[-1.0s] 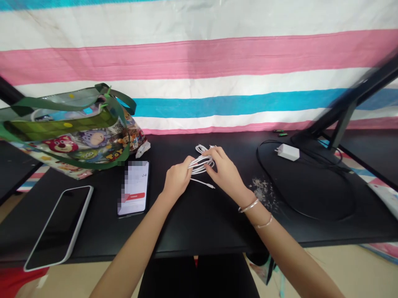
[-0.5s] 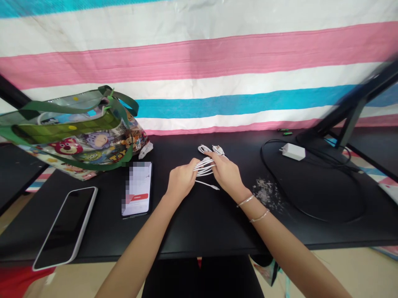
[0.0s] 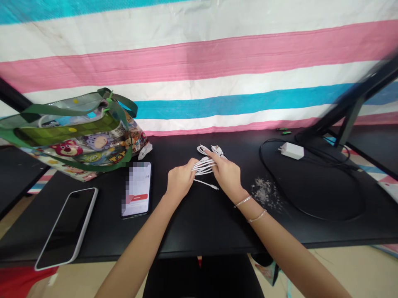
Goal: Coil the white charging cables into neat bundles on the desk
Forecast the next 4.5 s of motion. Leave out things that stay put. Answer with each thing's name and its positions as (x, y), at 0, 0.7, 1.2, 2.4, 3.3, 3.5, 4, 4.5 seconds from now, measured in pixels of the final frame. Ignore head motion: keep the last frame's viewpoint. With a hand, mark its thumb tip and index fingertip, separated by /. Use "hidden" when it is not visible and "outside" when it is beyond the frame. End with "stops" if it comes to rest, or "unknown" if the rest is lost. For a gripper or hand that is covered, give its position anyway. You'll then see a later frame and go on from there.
white charging cable: (203, 166) (204, 166) (204, 166) (210, 166) (221, 171) stops
left hand: (190, 169)/(195, 165) (190, 169)/(195, 165) (191, 169)/(196, 165) (199, 168)/(203, 173) (213, 180)/(212, 186) (214, 181)/(213, 185) (214, 176)/(216, 180) (215, 175)/(219, 177)
right hand: (213, 162)/(203, 152) (215, 162)/(210, 162) (214, 162)/(207, 159) (214, 158)/(215, 162) (213, 155)/(212, 160) (214, 154)/(210, 160) (217, 158)/(212, 153) (217, 155)/(209, 147)

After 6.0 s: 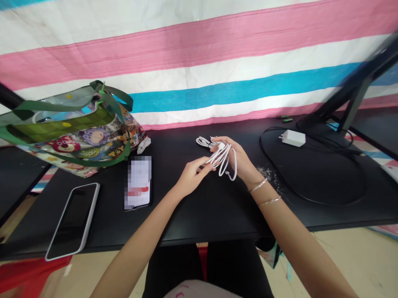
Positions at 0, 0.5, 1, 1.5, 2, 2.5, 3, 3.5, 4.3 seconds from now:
white charging cable: (222, 158) (221, 156) (217, 153) (216, 152) (216, 151) (215, 150) (217, 151) (219, 155) (223, 160)
left hand: (213, 164)/(220, 165) (208, 163)/(214, 161) (203, 158)/(206, 157) (207, 160)/(208, 160) (206, 160)/(209, 159) (201, 156)/(204, 154) (205, 160)/(211, 159) (213, 169)/(218, 167) (220, 175)/(224, 179)
right hand: (217, 142)/(212, 142) (216, 145)/(211, 140) (217, 141)/(218, 141) (222, 139)/(221, 139) (221, 139)/(220, 139) (225, 136)/(224, 137) (221, 138)/(218, 138) (217, 141)/(215, 142) (217, 141)/(217, 143)

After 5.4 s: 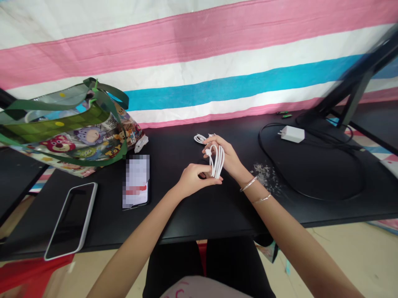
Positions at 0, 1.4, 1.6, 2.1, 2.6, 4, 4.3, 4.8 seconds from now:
white charging cable: (217, 161) (217, 161) (217, 161) (216, 160) (208, 152) (203, 149) (201, 149) (212, 155)
left hand: (221, 182)/(221, 179) (225, 178)/(224, 191) (227, 177)/(223, 192) (224, 172)/(218, 189) (207, 155)/(201, 173) (198, 147)/(194, 166) (205, 156)/(200, 174) (214, 169)/(210, 186)
right hand: (208, 141)/(203, 145) (206, 150)/(206, 150) (206, 150)/(204, 150) (206, 149)/(205, 147) (214, 139)/(207, 142) (216, 139)/(218, 143) (210, 140)/(210, 139) (216, 130)/(205, 137)

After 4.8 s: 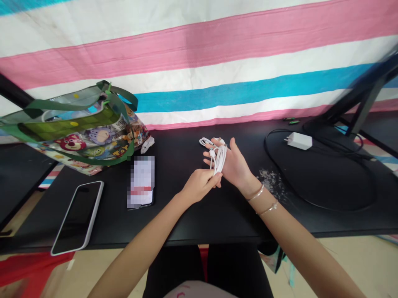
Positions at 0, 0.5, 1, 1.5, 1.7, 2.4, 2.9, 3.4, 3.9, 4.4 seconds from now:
white charging cable: (218, 159) (222, 163) (223, 167) (224, 167) (224, 167) (228, 167) (227, 166) (226, 166) (218, 173) (214, 169)
left hand: (220, 173)/(216, 189) (219, 174)/(214, 187) (224, 178)/(215, 187) (223, 175)/(218, 187) (224, 176)/(217, 188) (228, 178)/(217, 185) (221, 178)/(219, 182) (221, 177)/(218, 179) (225, 184)/(223, 177) (214, 178)/(215, 174)
right hand: (223, 134)/(212, 141) (212, 149)/(217, 148) (215, 139)/(224, 153) (219, 136)/(222, 148) (219, 136)/(221, 149) (230, 132)/(228, 154) (229, 135)/(228, 152) (230, 134)/(229, 152) (221, 146)/(221, 164) (213, 145)/(214, 163)

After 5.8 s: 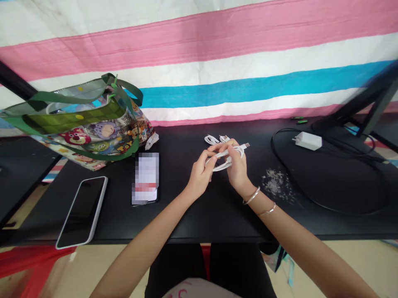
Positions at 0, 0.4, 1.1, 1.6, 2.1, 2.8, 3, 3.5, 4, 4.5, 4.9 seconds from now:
white charging cable: (223, 159) (207, 147) (222, 157) (221, 156) (219, 154) (214, 151) (213, 151) (210, 150) (212, 151) (217, 154) (218, 154)
left hand: (215, 156)/(217, 161) (198, 148)/(198, 151) (211, 154)/(210, 160) (213, 152)/(209, 160) (212, 149)/(212, 152) (206, 147)/(206, 152) (203, 149)/(205, 154) (200, 149)/(203, 151) (204, 151)/(206, 155) (207, 155)/(208, 160) (207, 158)/(209, 161)
right hand: (226, 143)/(221, 154) (217, 147)/(222, 150) (213, 151)/(219, 154) (211, 155)/(219, 155) (207, 158)/(216, 155) (206, 162)/(209, 151) (206, 164)/(207, 151) (206, 163)/(207, 151) (204, 165)/(208, 156) (208, 164)/(209, 150) (208, 161)/(209, 153)

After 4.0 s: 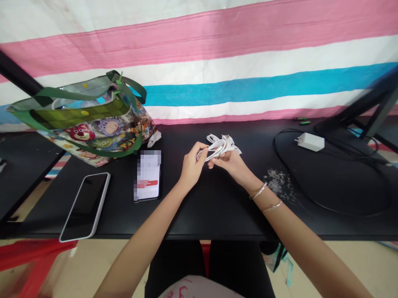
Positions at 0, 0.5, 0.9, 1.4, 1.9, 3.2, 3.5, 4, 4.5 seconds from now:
white charging cable: (215, 150) (220, 152) (220, 153) (223, 154) (224, 154) (220, 160) (221, 156) (215, 156) (220, 153)
black cable tie: hidden hidden hidden (218, 152) (217, 153) (212, 159) (213, 156) (213, 156) (219, 153)
left hand: (206, 150)/(208, 153) (210, 154)/(210, 158) (209, 156)/(211, 160) (209, 155)/(215, 159) (213, 151)/(208, 161) (213, 153)/(210, 157) (211, 151)/(209, 158) (209, 151)/(207, 157) (209, 150)/(213, 152)
right hand: (207, 163)/(210, 154) (211, 162)/(212, 149) (210, 160)/(212, 151) (213, 153)/(217, 152) (213, 156)/(216, 154) (205, 162)/(216, 159) (205, 160)/(216, 154) (227, 143)/(220, 151) (227, 138)/(225, 148)

